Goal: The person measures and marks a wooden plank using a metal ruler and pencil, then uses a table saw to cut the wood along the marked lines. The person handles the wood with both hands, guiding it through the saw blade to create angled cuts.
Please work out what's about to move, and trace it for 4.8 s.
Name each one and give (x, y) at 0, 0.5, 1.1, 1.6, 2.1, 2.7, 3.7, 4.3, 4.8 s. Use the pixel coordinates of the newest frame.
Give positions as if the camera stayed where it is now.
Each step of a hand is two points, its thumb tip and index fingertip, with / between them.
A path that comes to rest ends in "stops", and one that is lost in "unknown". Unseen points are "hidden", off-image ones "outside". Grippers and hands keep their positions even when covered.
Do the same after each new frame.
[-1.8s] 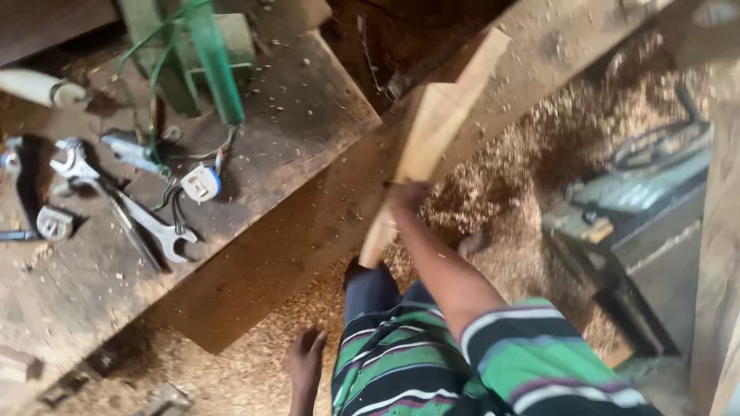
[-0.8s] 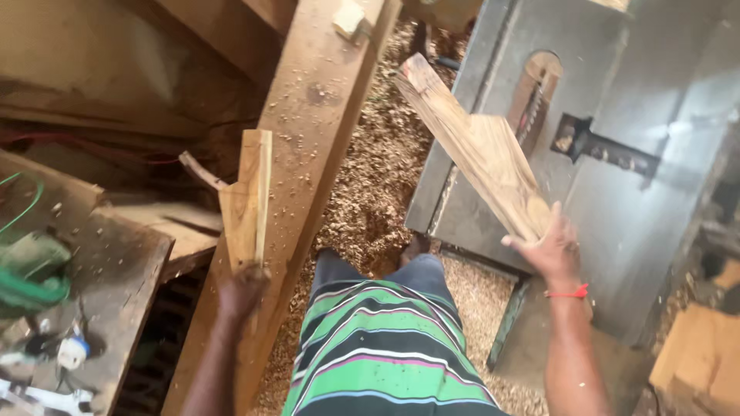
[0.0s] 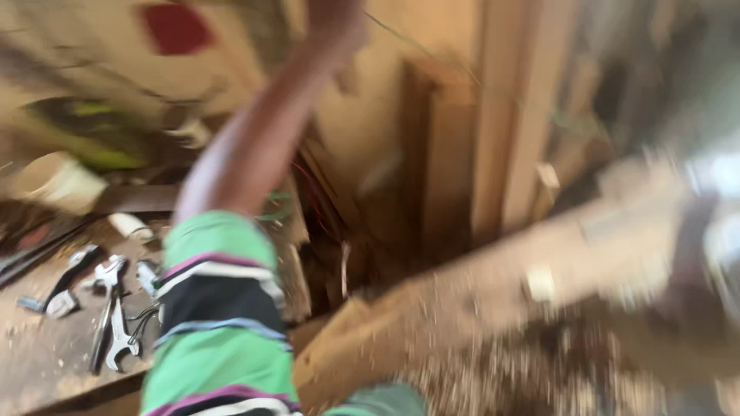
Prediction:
tapered wooden plank with dark grain: (647, 214) hidden hidden outside outside outside outside (591, 397) (555, 376)
left hand: (384, 116)/(386, 103) (381, 162)/(388, 152) (272, 146)/(274, 132) (394, 204)/(402, 196) outside (416, 402)/(438, 392) (421, 287)/(411, 277) (453, 258)/(449, 266) (454, 261)/(438, 264)

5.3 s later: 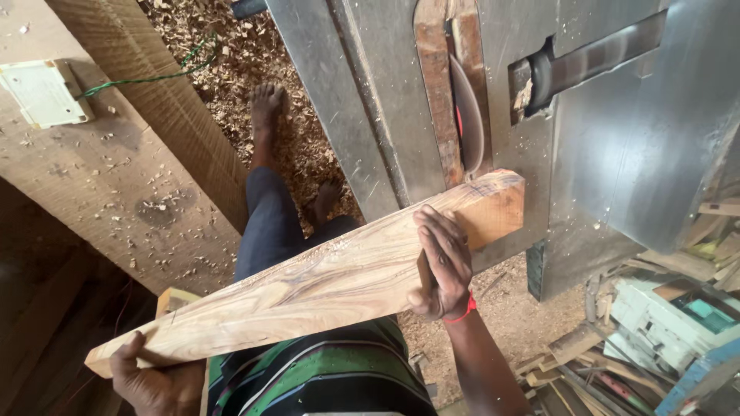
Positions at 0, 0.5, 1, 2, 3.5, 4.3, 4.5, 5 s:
tapered wooden plank with dark grain: (330, 281) (327, 277) (326, 279) (328, 265) (335, 221) stops
left hand: (140, 335)/(158, 317) (136, 336)/(151, 319) (139, 335)/(156, 315) (122, 316)/(130, 299) (91, 277)/(94, 262) (80, 277)/(83, 262) (82, 279)/(83, 261) (72, 273)/(73, 258)
right hand: (420, 296)/(424, 226) (415, 278)/(420, 220) (414, 284)/(420, 227) (429, 299)/(425, 220) (440, 296)/(444, 219) (446, 303)/(446, 217) stops

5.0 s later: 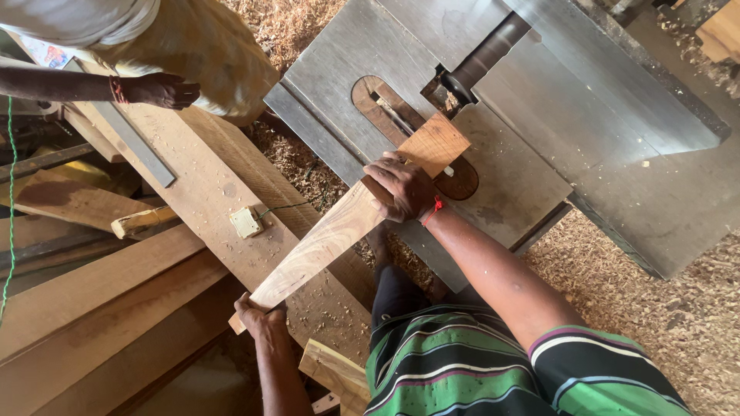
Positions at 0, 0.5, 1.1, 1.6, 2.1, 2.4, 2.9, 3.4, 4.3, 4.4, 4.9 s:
tapered wooden plank with dark grain: (350, 220) (348, 220) (347, 218) (347, 216) (346, 217) (345, 215) (346, 213) (349, 216) (368, 271) (368, 270) (356, 259)
left hand: (246, 293)/(248, 287) (245, 291)/(249, 281) (244, 290)/(248, 277) (245, 291)/(249, 278) (245, 291)/(248, 280) (243, 292)/(247, 281) (244, 288)/(248, 279) (251, 288)/(255, 278) (272, 341)/(285, 336) (270, 340)/(283, 334) (267, 347)/(277, 333)
right hand: (375, 206)/(369, 166) (376, 207)/(368, 166) (374, 200)/(367, 165) (372, 198)/(365, 165) (371, 198)/(365, 163) (371, 198)/(365, 163) (371, 196)/(366, 160) (375, 195)/(370, 163) (386, 298)/(388, 242) (386, 289)/(386, 231) (360, 266)/(355, 214)

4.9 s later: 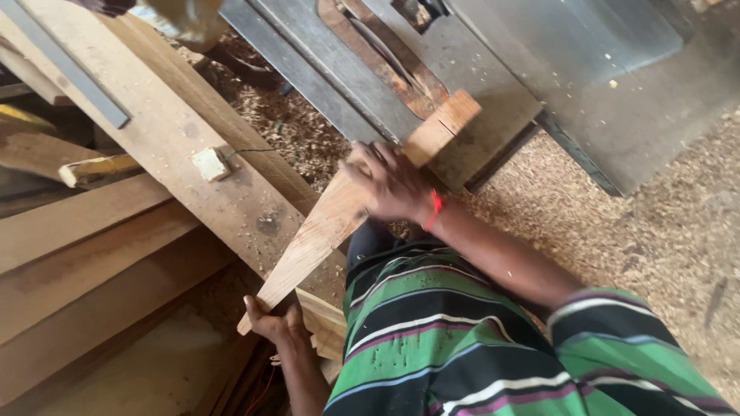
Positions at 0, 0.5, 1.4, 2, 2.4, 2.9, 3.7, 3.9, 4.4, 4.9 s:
tapered wooden plank with dark grain: (341, 208) (342, 233) (355, 209) (350, 217) (340, 220) (357, 240) (347, 232) (347, 231) (333, 233) (327, 219)
left hand: (241, 300)/(251, 286) (234, 304)/(246, 303) (238, 303)/(238, 286) (249, 305)/(252, 302) (236, 304)/(241, 291) (235, 308)/(257, 296) (226, 300)/(233, 290) (228, 292)/(246, 287) (230, 303)/(248, 295) (227, 291)/(245, 286)
right hand: (351, 215)/(345, 156) (342, 203)/(366, 193) (482, 145)/(459, 123) (473, 141)/(451, 123) (465, 165)/(456, 139) (470, 177)/(467, 164) (468, 155)/(457, 111) (471, 150)/(452, 112) (476, 140)/(455, 110) (467, 121)/(440, 93)

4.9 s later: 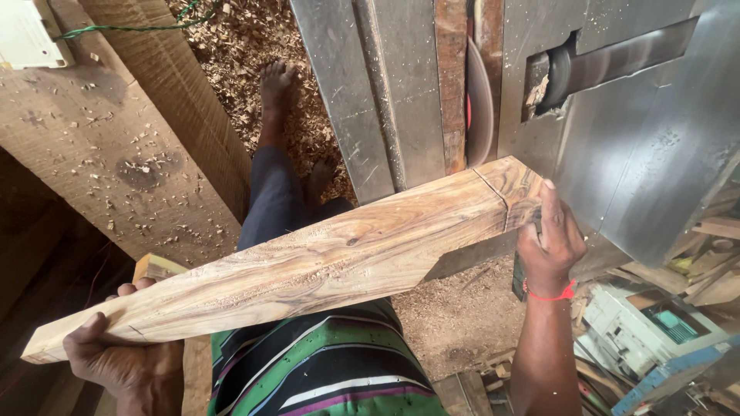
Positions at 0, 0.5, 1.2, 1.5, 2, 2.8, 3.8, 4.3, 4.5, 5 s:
tapered wooden plank with dark grain: (318, 266) (319, 252) (359, 239) (357, 241) (358, 250) (309, 204) (311, 213) (318, 200) (322, 191) (320, 205)
small wooden offcut block: hidden hidden hidden hidden hidden (485, 287) (621, 222) stops
left hand: (92, 319)/(120, 289) (77, 305)/(94, 279) (97, 280)/(112, 270) (101, 274)/(117, 261) (128, 280)/(135, 268) (137, 294)/(153, 274) (88, 235)/(121, 233) (82, 224)/(106, 193) (70, 211)/(95, 187) (51, 218)/(81, 198)
right hand: (541, 218)/(549, 182) (548, 202)/(557, 163) (595, 185)/(591, 174) (600, 193)/(602, 183) (572, 210)/(574, 202) (520, 293)/(496, 275) (386, 318)/(419, 256) (434, 245)/(466, 193) (446, 237)/(475, 187) (468, 247)/(486, 196)

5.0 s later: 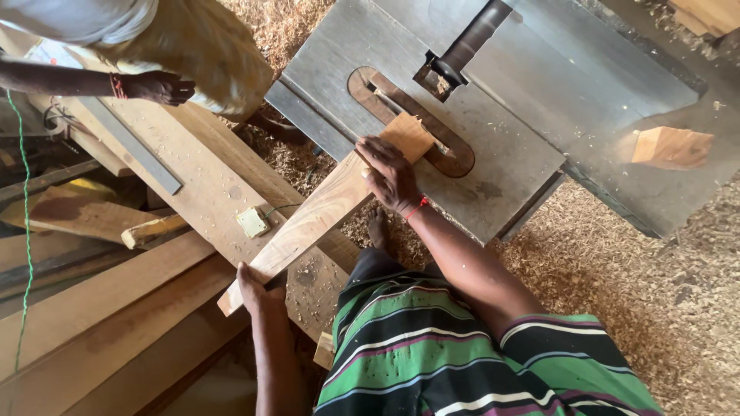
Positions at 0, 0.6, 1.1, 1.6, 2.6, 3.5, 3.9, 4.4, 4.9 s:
tapered wooden plank with dark grain: (326, 208) (334, 206) (315, 284) (419, 203) (373, 267) (379, 268) (372, 269) (355, 275) (356, 268)
left hand: (240, 264)/(251, 258) (256, 277)/(271, 263) (269, 276)/(252, 262) (324, 335)/(280, 321) (273, 322)/(282, 327) (326, 345)/(340, 357) (317, 354)/(330, 349) (265, 348)/(285, 337) (285, 330)/(286, 330)
right hand: (368, 170)/(362, 143) (363, 169)/(351, 145) (369, 305)/(330, 223) (418, 222)/(407, 196) (389, 272)/(397, 262) (450, 207)/(445, 160) (432, 188)/(420, 164) (441, 158)/(438, 152) (441, 187)/(442, 162)

